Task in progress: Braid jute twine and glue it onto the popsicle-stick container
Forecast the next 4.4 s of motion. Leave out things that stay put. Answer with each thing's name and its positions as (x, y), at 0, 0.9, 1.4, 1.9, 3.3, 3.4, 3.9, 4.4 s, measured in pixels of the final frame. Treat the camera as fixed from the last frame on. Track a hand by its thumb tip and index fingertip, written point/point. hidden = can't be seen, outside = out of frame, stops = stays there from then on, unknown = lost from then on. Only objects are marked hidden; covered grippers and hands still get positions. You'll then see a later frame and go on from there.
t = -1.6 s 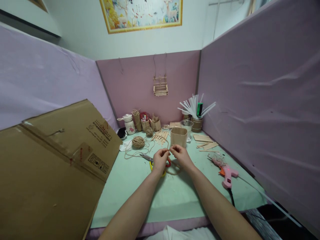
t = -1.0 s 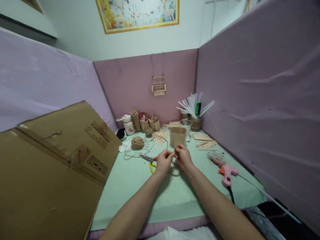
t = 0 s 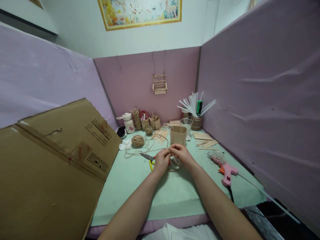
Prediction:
left hand: (171, 153)/(174, 154) (167, 149)/(169, 148) (168, 150)/(170, 149) (169, 151)/(172, 152) (168, 150)/(168, 151) stops

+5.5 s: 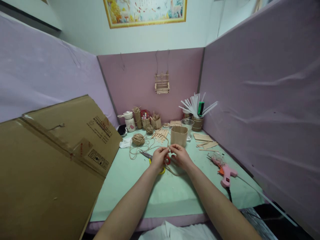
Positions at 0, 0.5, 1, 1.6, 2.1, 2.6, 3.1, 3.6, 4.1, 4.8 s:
braided jute twine strands: (169, 149) (171, 150) (175, 153) (171, 150) (169, 149) (170, 150) (170, 150) (178, 156) (171, 149) (171, 148)
left hand: (169, 148)/(168, 150) (171, 150)/(171, 152) (174, 154)/(173, 158) (171, 150)/(172, 151) (169, 149)/(170, 150) (169, 150)/(170, 150) (170, 150)/(173, 150) (176, 157)/(179, 158) (170, 149)/(172, 149) (170, 150)/(172, 149)
right hand: (169, 147)/(169, 149) (170, 147)/(171, 149) (177, 143)/(177, 147) (174, 146)/(172, 143) (170, 147)/(172, 150) (171, 148)/(171, 147) (172, 145)/(170, 147) (177, 142)/(179, 146) (176, 145)/(176, 142) (172, 146)/(173, 149)

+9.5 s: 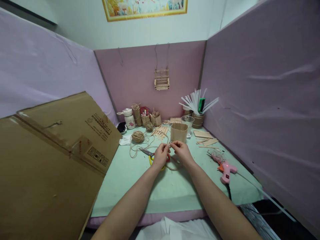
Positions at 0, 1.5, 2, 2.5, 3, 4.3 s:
braided jute twine strands: (169, 146) (171, 149) (173, 150) (172, 148) (173, 152) (168, 147)
left hand: (168, 145)/(169, 148) (170, 147)/(172, 151) (173, 149)/(173, 154) (171, 147)/(173, 148) (171, 150)/(175, 152) (167, 146)/(170, 147)

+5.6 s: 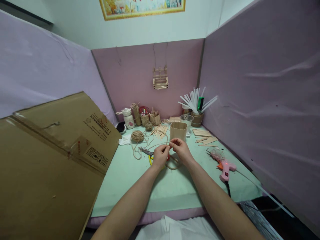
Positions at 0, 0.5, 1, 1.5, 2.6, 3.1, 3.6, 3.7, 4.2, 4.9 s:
left hand: (170, 146)/(171, 150) (168, 145)/(168, 146) (167, 145)/(168, 146) (168, 145)/(168, 146) (168, 144)/(166, 147) (168, 144)/(166, 147) (172, 147)/(170, 150) (173, 150)/(171, 152) stops

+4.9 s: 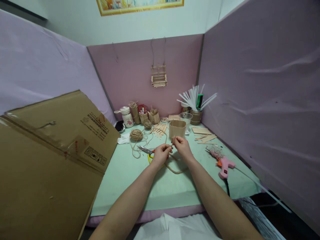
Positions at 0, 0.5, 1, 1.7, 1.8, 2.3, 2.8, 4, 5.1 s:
braided jute twine strands: (172, 147) (174, 149) (169, 144) (167, 143) (167, 143) (161, 147) (162, 147) (167, 143) (167, 149)
left hand: (173, 147)/(172, 149) (175, 148)/(174, 152) (169, 145)/(170, 144) (166, 143)/(167, 142) (165, 142)/(166, 142) (159, 139)/(159, 137) (160, 139)/(159, 138) (150, 136)/(149, 136) (166, 146)/(168, 145)
right hand: (172, 137)/(173, 143) (173, 137)/(176, 145) (170, 138)/(171, 143) (169, 142)/(169, 139) (169, 142)/(168, 141) (160, 152)/(164, 152) (163, 148)/(163, 150) (178, 138)/(179, 140) (178, 130)/(176, 136)

